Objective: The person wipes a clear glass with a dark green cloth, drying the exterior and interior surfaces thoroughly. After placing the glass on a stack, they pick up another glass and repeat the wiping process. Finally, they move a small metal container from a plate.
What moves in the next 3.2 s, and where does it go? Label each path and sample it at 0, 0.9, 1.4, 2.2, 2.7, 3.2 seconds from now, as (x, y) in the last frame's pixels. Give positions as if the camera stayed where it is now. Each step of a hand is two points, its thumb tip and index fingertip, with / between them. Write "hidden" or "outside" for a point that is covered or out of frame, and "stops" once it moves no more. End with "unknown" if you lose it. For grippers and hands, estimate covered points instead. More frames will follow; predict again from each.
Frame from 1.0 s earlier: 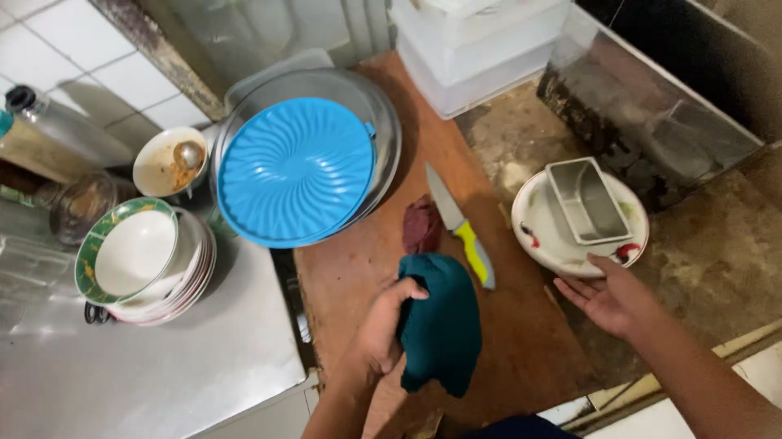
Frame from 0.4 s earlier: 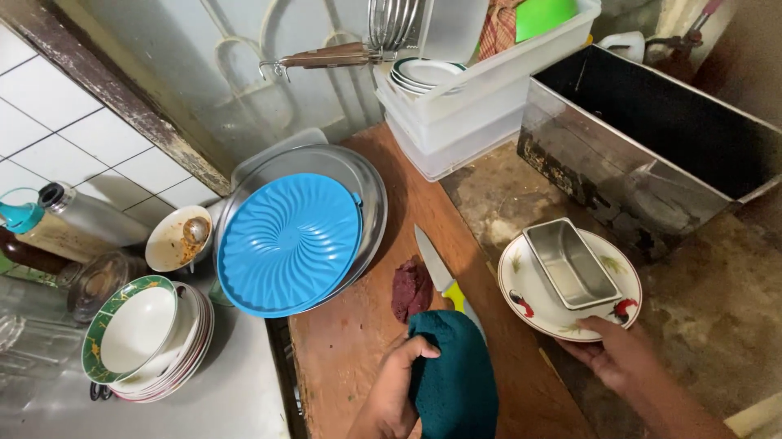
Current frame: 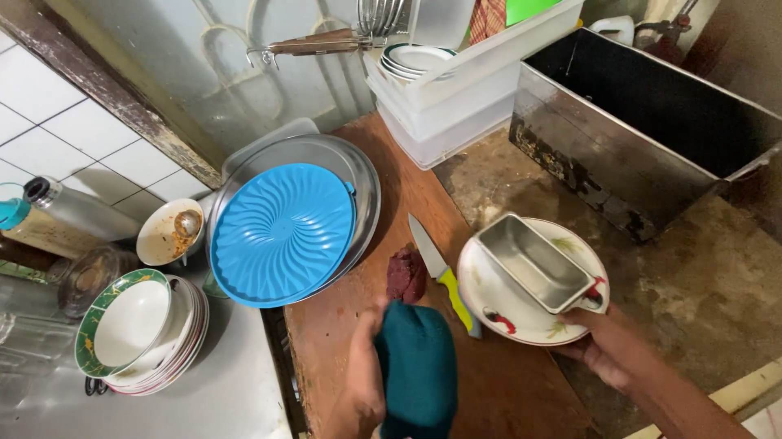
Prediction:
dark green cloth: (417, 370) outside outside outside outside outside
white plate with rooster pattern: (533, 284) (348, 354) (252, 406) (152, 428) outside outside
small rectangular metal container: (535, 262) (338, 331) (234, 390) (133, 422) (73, 432) (86, 431)
left hand: (389, 310)/(417, 315) (219, 413)/(250, 399) outside outside outside outside
right hand: (564, 311)/(567, 300) (386, 370)/(383, 342) (293, 418)/(285, 383) (182, 427)/(187, 398) outside/(129, 414) outside/(140, 408)

